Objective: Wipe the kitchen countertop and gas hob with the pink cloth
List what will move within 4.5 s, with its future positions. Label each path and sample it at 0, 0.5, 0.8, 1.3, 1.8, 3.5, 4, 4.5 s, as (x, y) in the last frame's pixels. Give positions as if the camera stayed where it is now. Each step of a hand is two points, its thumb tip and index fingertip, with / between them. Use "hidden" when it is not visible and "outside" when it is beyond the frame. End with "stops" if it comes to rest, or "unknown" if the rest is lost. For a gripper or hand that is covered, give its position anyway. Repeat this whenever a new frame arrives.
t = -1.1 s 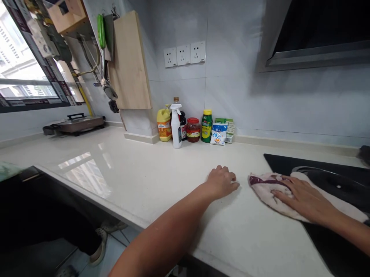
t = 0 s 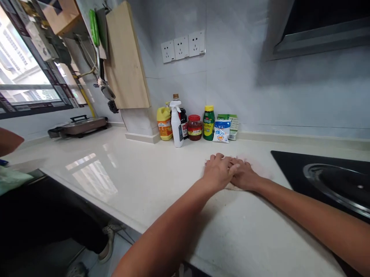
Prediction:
pink cloth with purple stripe: (243, 172) (272, 249) (267, 222) (254, 165) (260, 151) hidden (290, 210) (288, 270)
left hand: (238, 166)/(233, 161) (242, 175)/(237, 177) (245, 177)/(238, 179) (250, 184)/(242, 178) (252, 192)/(240, 182) (249, 189)/(240, 183) (245, 178)/(239, 180) unknown
right hand: (223, 175)/(221, 163) outside/(255, 235) (263, 231)/(253, 206) (245, 163)/(247, 159) (250, 146)/(257, 144) unknown

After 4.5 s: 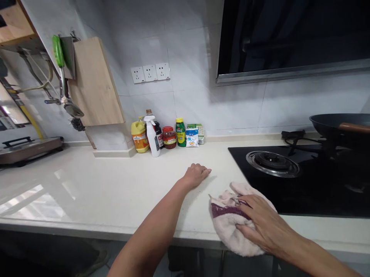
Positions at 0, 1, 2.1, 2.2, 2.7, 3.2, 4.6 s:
pink cloth with purple stripe: (240, 219) (293, 193) (298, 189) (275, 182) (225, 202) (232, 201) (233, 171)
right hand: (241, 224)/(232, 211) (281, 193)/(283, 188) (282, 183)/(281, 182) (259, 178)/(261, 176) (243, 184)/(238, 184) (348, 199)/(342, 195) (338, 198)/(329, 191)

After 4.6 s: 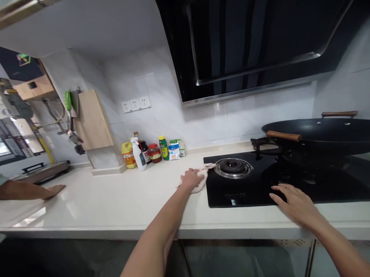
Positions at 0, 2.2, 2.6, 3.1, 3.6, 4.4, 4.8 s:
pink cloth with purple stripe: (198, 178) (175, 178) (197, 164) (196, 175) (195, 203) (211, 197) (221, 190)
left hand: (203, 175)/(200, 171) (181, 173)/(179, 169) (204, 159)/(201, 158) (205, 171)/(201, 169) (206, 201)/(203, 197) (219, 193)/(219, 190) (224, 173)/(225, 172)
right hand: (272, 194)/(272, 189) (274, 203)/(273, 194) (275, 200)/(274, 193) (274, 197)/(273, 192) (274, 197)/(272, 191) (272, 197)/(271, 191) (253, 188)/(250, 182)

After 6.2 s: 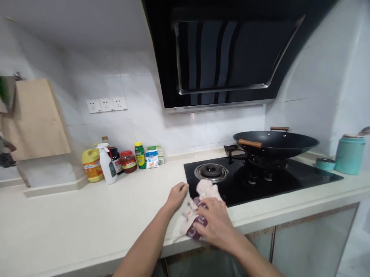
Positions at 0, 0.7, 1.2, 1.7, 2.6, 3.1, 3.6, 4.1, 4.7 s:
pink cloth with purple stripe: (199, 209) (222, 206) (238, 205) (192, 220) (243, 201) (191, 226) (208, 205) (215, 203) (224, 215)
left hand: (188, 186)/(188, 191) (188, 187)/(189, 191) (190, 188)/(190, 193) (190, 188)/(190, 192) (191, 190)/(192, 193) (190, 191)/(191, 194) (190, 190)/(191, 192) (236, 217)/(223, 191) (229, 234)/(220, 219)

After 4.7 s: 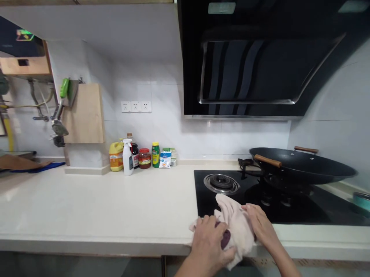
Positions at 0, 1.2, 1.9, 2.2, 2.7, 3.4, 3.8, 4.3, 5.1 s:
pink cloth with purple stripe: (230, 229) (220, 238) (156, 239) (157, 241) (228, 251) (223, 251) (218, 250) (163, 252) (162, 233)
left hand: (233, 250)/(226, 232) (227, 245)/(221, 235) (133, 233)/(132, 226) (137, 231)/(134, 229) (223, 250)/(219, 246) (227, 250)/(221, 241) (218, 257)/(214, 242) (151, 238)/(154, 232) (160, 201)/(159, 192)
right hand: (248, 208)/(241, 209) (237, 217)/(236, 215) (237, 218)/(236, 214) (237, 218)/(236, 214) (237, 219)/(237, 214) (238, 243)/(232, 236) (234, 248)/(228, 234) (184, 231)/(182, 239) (231, 213)/(229, 213)

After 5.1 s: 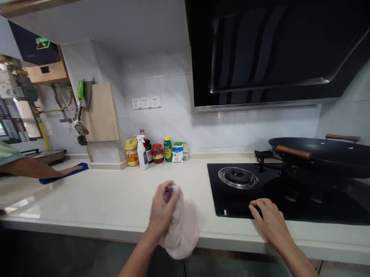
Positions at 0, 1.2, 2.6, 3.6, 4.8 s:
pink cloth with purple stripe: (180, 225) (181, 223) (196, 234) (174, 233) (140, 230)
left hand: (177, 194)/(174, 185) (180, 206)/(180, 196) (189, 251)/(194, 225) (170, 246)/(171, 223) (130, 236)/(137, 218)

